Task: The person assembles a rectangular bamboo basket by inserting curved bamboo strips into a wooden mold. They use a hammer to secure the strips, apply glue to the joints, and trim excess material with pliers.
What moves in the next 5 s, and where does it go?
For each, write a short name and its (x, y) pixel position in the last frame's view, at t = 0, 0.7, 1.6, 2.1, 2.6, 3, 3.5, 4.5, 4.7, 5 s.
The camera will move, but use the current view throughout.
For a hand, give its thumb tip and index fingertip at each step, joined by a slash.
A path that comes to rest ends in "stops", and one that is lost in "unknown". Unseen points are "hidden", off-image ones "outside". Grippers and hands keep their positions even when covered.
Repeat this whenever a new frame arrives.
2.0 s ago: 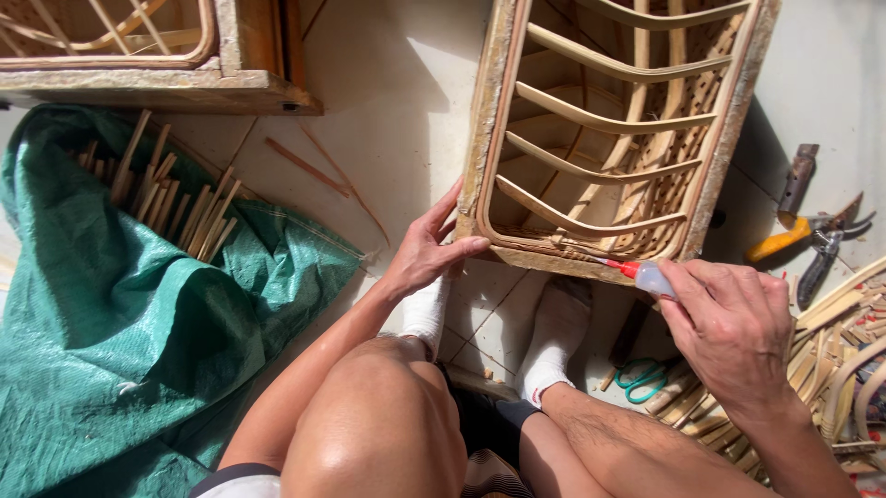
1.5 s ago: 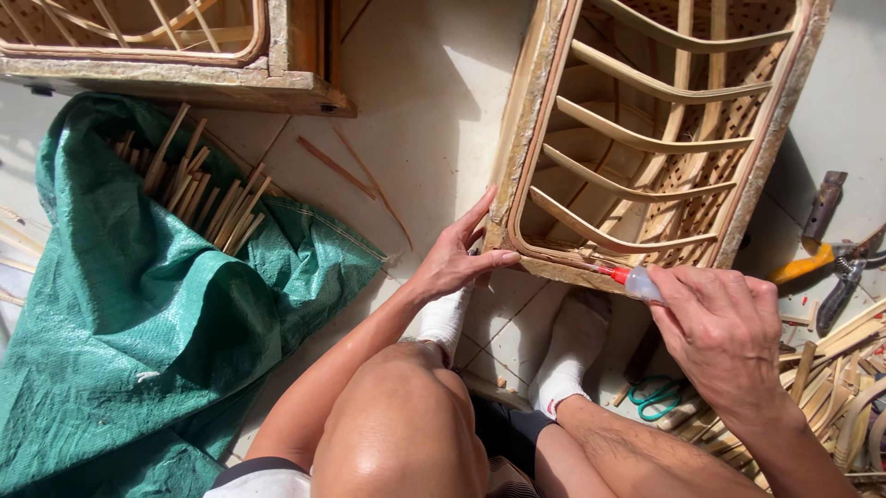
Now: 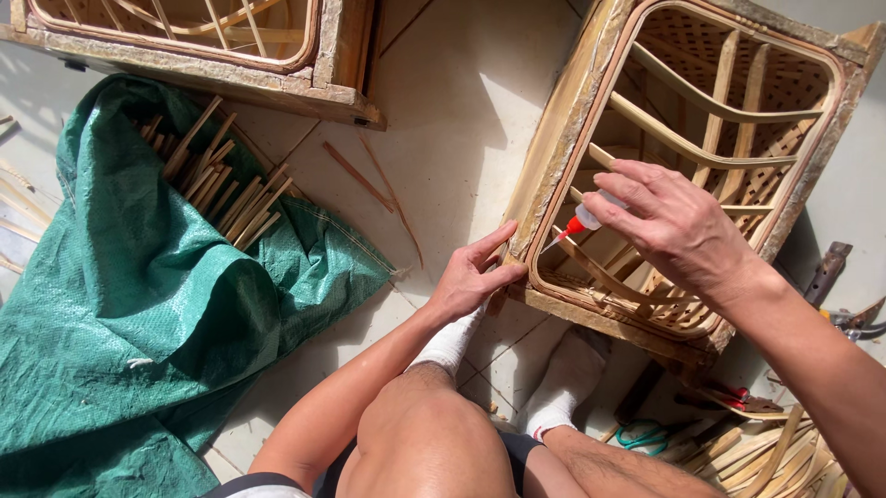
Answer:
small glue bottle with red nozzle: (590, 214) (589, 174) (625, 93) (661, 20) (667, 5) outside outside (775, 1) (788, 13) (811, 24)
left hand: (519, 270)/(514, 223) (520, 268)/(515, 220) (522, 263)/(517, 215) (523, 259)/(511, 206) (525, 254)/(515, 201) stops
right hand: (619, 212)/(589, 194) (612, 159)/(589, 143) (640, 82)/(624, 70) (694, 4)/outside outside outside outside (782, 31)/outside (795, 34)/outside (810, 52)/(835, 15)

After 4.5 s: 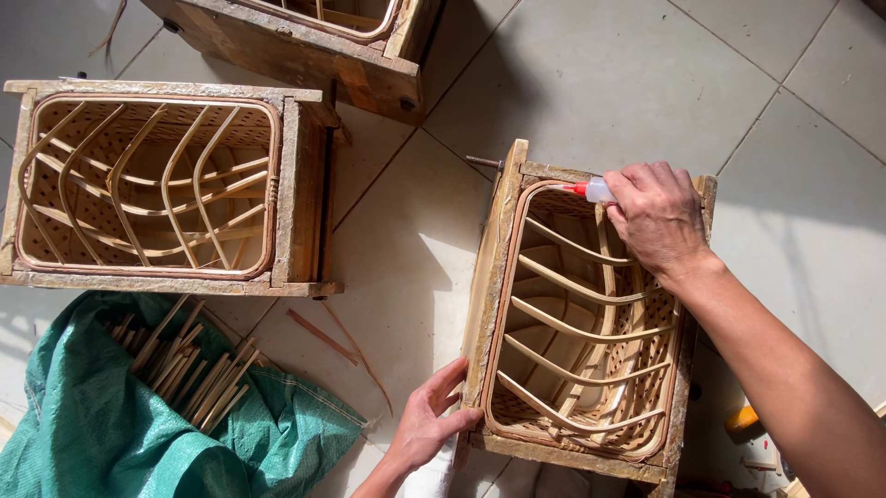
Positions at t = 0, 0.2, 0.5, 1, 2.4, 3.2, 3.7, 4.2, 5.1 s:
small glue bottle with red nozzle: (598, 191) (610, 196) (629, 199) (672, 218) (734, 284) (700, 359) (689, 390) (688, 459) outside
wooden mold with bamboo basket: (588, 315) (587, 316) (581, 317) (581, 318) (563, 322) (564, 319) (570, 319) (582, 312) (586, 316)
left hand: (475, 413)/(463, 359) (476, 414)/(464, 359) (476, 412)/(464, 357) (475, 412)/(463, 357) (468, 408)/(452, 356) (470, 411)/(455, 359) (475, 414)/(464, 363) (486, 418)/(473, 367) (508, 436)/(486, 373)
right hand: (613, 207)/(612, 183) (622, 207)/(624, 186) (637, 215)/(640, 193) (682, 232)/(686, 214) (721, 298)/(723, 294) (710, 352)/(686, 353) (697, 391)/(679, 397) (696, 460)/(678, 462) outside

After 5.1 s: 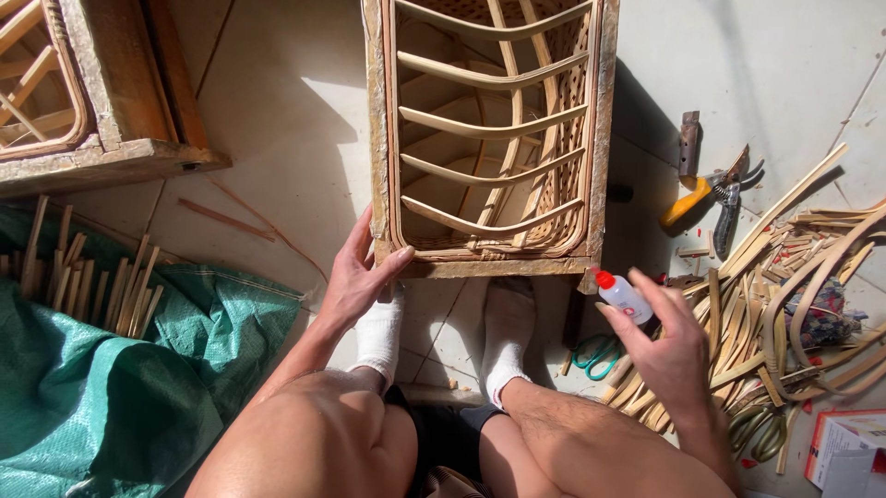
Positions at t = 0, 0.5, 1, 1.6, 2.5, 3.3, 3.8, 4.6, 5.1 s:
small glue bottle with red nozzle: (624, 297) (617, 260) (591, 256) (562, 256) (499, 250) (645, 213) (543, 229) (545, 217) (545, 217)
wooden mold with bamboo basket: (491, 118) (494, 115) (494, 114) (490, 108) (491, 90) (454, 91) (427, 119) (402, 119) (404, 106)
left hand: (406, 252)/(380, 200) (416, 246)/(388, 197) (411, 254)/(382, 198) (403, 265)/(370, 201) (393, 269)/(361, 205) (344, 247)/(312, 170) (356, 293)/(361, 306) (350, 271)/(357, 288) (356, 246)/(366, 262)
right hand: (609, 312)/(628, 279) (626, 276)/(624, 241) (599, 272)/(595, 238) (570, 274)/(564, 239) (505, 268)/(492, 232) (620, 219)/(631, 200) (547, 236)/(558, 215) (601, 379)/(627, 378) (624, 332)/(655, 334)

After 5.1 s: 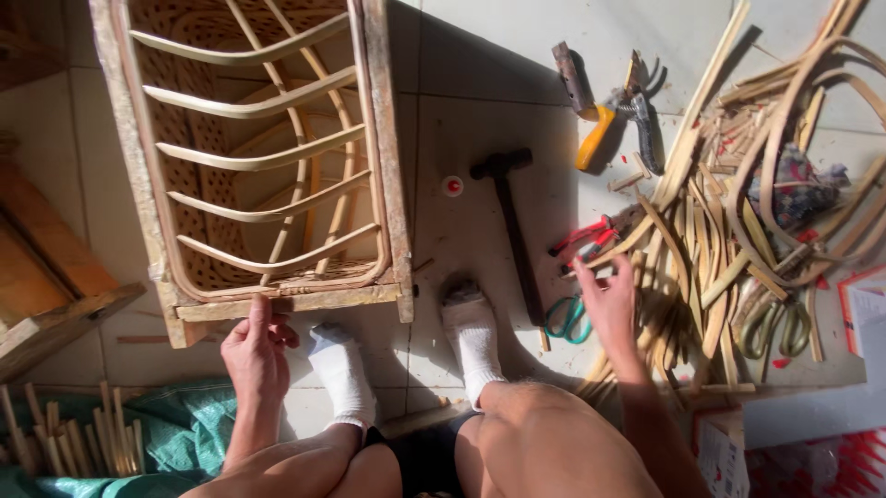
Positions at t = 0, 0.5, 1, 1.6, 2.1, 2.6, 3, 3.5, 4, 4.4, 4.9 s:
red-handled pliers: (595, 239) (584, 229) (576, 267) (315, 260) (280, 269) (268, 250) (119, 277) (60, 305) (223, 270) (255, 285) (233, 279)
wooden mold with bamboo basket: (256, 145) (289, 140) (259, 170) (266, 136) (249, 141) (227, 133) (210, 132) (205, 133) (204, 141) (203, 158) (180, 160)
left hand: (259, 303)/(279, 311) (253, 308)/(278, 324) (230, 306)/(254, 339) (254, 293)/(275, 307) (253, 291)/(279, 304) (252, 291)/(270, 318) (260, 292)/(274, 321) (264, 291)/(276, 319) (248, 299)/(275, 316) (253, 293)/(268, 323) (253, 284)/(261, 318)
right hand: (576, 269)/(615, 256) (565, 230)/(618, 215) (566, 257)/(579, 259) (413, 267)/(379, 235) (376, 264)/(357, 242) (370, 243)/(333, 212) (209, 224)/(214, 212) (159, 248)/(158, 220) (332, 262)/(325, 233) (353, 275)/(359, 252) (325, 254)/(337, 239)

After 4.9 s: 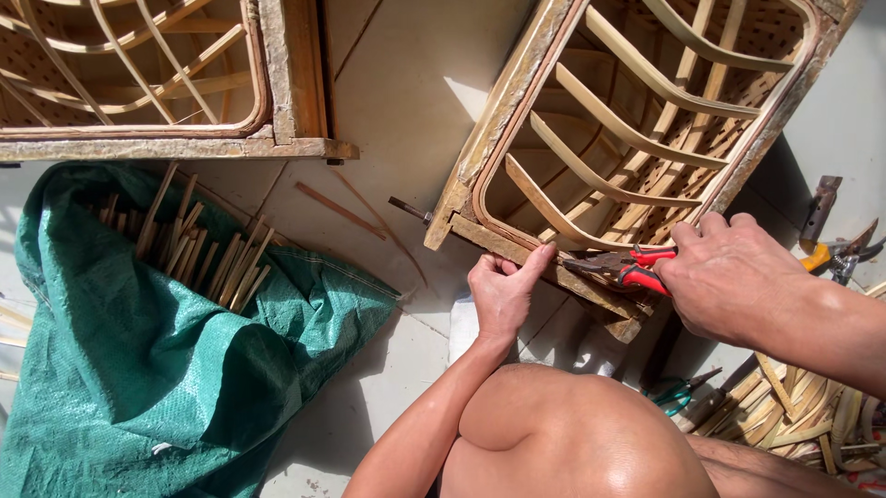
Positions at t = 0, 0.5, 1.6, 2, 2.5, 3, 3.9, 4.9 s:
red-handled pliers: (630, 267) (683, 247) (777, 144) outside outside outside outside (792, 207)
wooden mold with bamboo basket: (640, 127) (636, 104) (617, 137) (610, 146) (610, 121) (611, 121) (608, 140) (615, 143)
left hand: (545, 248)/(518, 275) (480, 240)/(474, 254) outside outside outside outside outside (445, 246)/(425, 206)
right hand: (686, 288)/(697, 280) (690, 287)/(707, 261) (767, 202)/(720, 187) (683, 29)/(661, 61) outside/(649, 24) (682, 3)/(677, 23) outside/(714, 29) (760, 220)/(799, 226)

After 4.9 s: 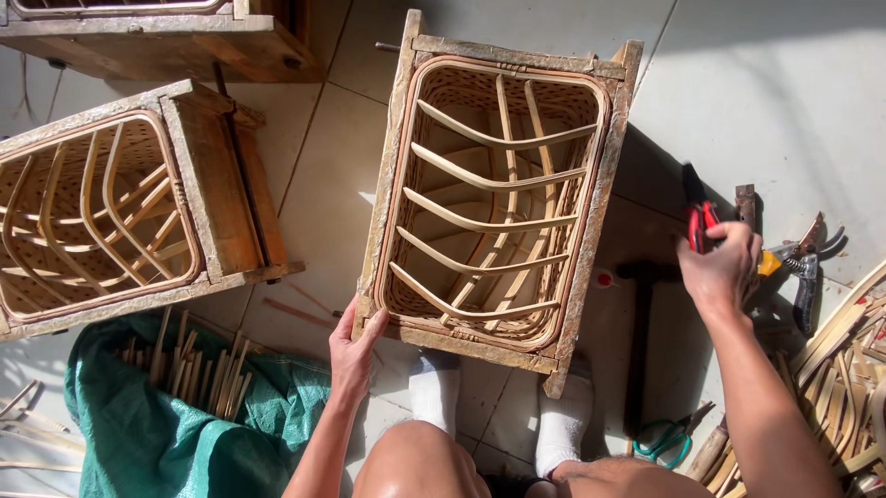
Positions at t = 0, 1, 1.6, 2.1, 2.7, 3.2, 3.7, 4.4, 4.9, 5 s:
small glue bottle with red nozzle: (604, 279) (655, 194) (530, 78) (531, 76) (544, 79) (590, 90) (625, 107) (620, 225) (617, 274) (615, 272)
red-handled pliers: (699, 219) hidden (705, 259) stops
wooden mold with bamboo basket: (491, 208) (492, 213) (479, 213) (482, 212) (487, 216) (489, 213) (489, 218) (507, 223) stops
left hand: (382, 316)/(369, 289) (382, 318)/(368, 289) (385, 315)/(371, 289) (388, 313)/(373, 287) (387, 314)/(372, 286) (383, 312)/(369, 286) (381, 312)/(367, 288) (406, 338)/(384, 303) stops
right hand: (677, 237)/(714, 234) (633, 207)/(654, 184) (543, 100)/(538, 69) (539, 93)/(538, 71) (547, 95)/(549, 74) (590, 104)/(597, 86) (634, 118)/(638, 101) (624, 217)/(614, 226) (623, 269)/(609, 270) (622, 268)/(608, 272)

